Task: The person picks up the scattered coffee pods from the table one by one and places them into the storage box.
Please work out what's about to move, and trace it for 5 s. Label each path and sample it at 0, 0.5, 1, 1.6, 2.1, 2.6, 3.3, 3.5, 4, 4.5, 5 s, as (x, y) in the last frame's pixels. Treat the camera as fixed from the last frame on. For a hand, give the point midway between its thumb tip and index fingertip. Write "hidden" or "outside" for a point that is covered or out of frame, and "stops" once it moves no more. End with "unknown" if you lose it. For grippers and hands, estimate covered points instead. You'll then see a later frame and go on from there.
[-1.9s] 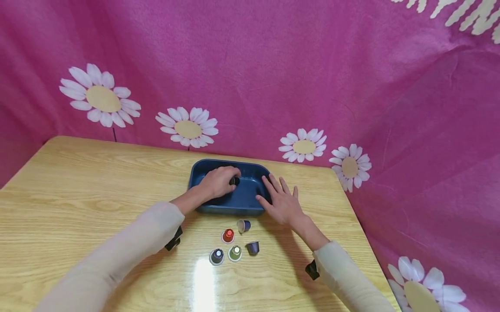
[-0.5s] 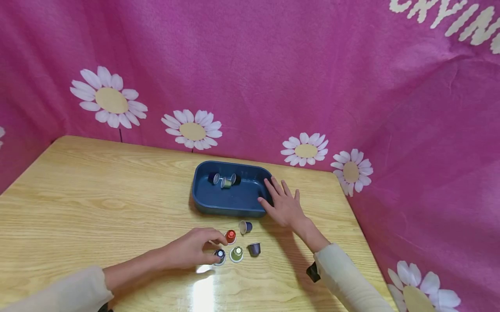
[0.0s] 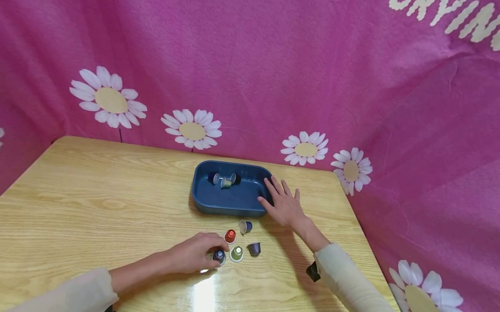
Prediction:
dark blue coffee pod: (219, 256) (219, 256) (222, 234) (232, 193) (243, 181) stops
left hand: (230, 255) (228, 253) (229, 231) (238, 192) (249, 179) stops

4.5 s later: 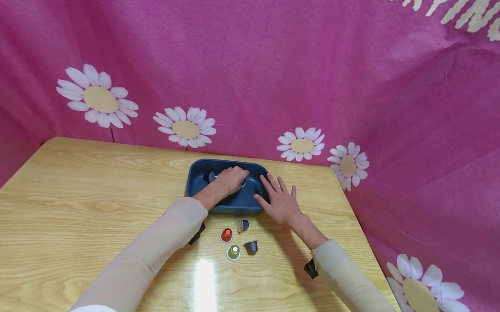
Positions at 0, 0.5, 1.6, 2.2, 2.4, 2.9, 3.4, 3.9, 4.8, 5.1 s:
red coffee pod: (227, 235) (227, 235) (227, 235) (227, 234) (227, 233) (227, 233) (228, 231) (238, 212) (245, 186) (247, 187)
left hand: (248, 179) (248, 177) (237, 224) (237, 229) (237, 229) (235, 231) (237, 228) (245, 210) (253, 184) (255, 185)

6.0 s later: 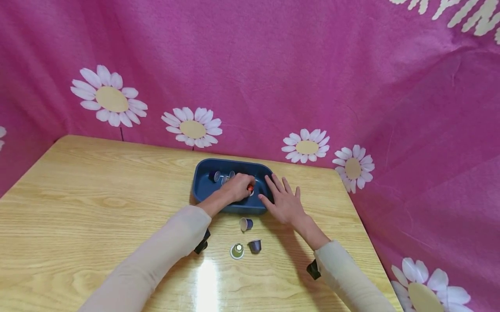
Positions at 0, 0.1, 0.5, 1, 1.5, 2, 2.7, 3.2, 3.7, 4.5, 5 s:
green coffee pod: (237, 250) (237, 250) (237, 250) (237, 250) (237, 250) (237, 250) (238, 249) (239, 245) (246, 219) (241, 190) (240, 187)
left hand: (257, 187) (257, 187) (255, 186) (251, 189) (251, 213) (247, 237) (246, 247) (247, 242) (255, 217) (249, 190) (247, 186)

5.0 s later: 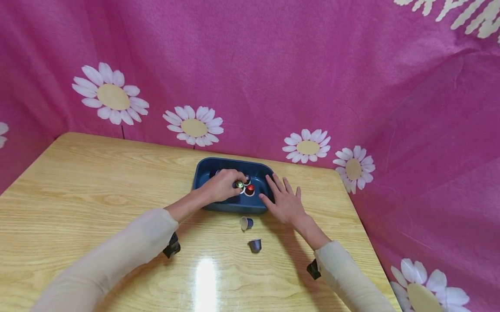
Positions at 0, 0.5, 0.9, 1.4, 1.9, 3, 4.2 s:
left hand: (248, 185) (248, 184) (248, 184) (248, 186) (247, 186) (246, 184) (261, 229)

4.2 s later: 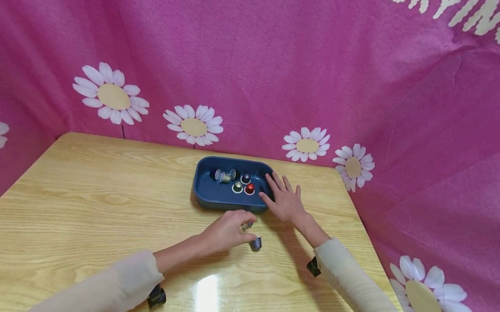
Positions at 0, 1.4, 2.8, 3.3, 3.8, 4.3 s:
dark purple coffee pod: (256, 244) (257, 244) (242, 204) (232, 189) (228, 186) (227, 186)
left hand: (261, 227) (266, 242) (253, 201) (242, 188) (238, 185) (236, 186)

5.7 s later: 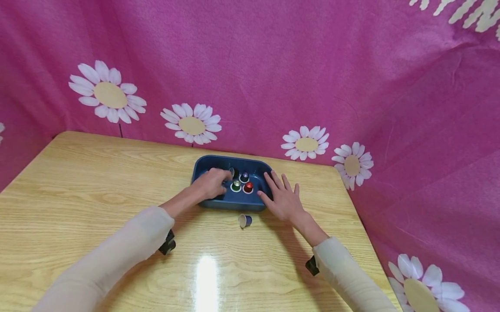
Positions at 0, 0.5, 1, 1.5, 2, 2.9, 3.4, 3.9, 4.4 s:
blue coffee pod with foil lid: (245, 221) (245, 221) (245, 221) (245, 221) (247, 221) (251, 226) (251, 228) (247, 218) (235, 197)
left hand: (233, 183) (239, 189) (254, 213) (255, 219) (254, 220) (255, 226) (255, 228) (252, 218) (241, 197)

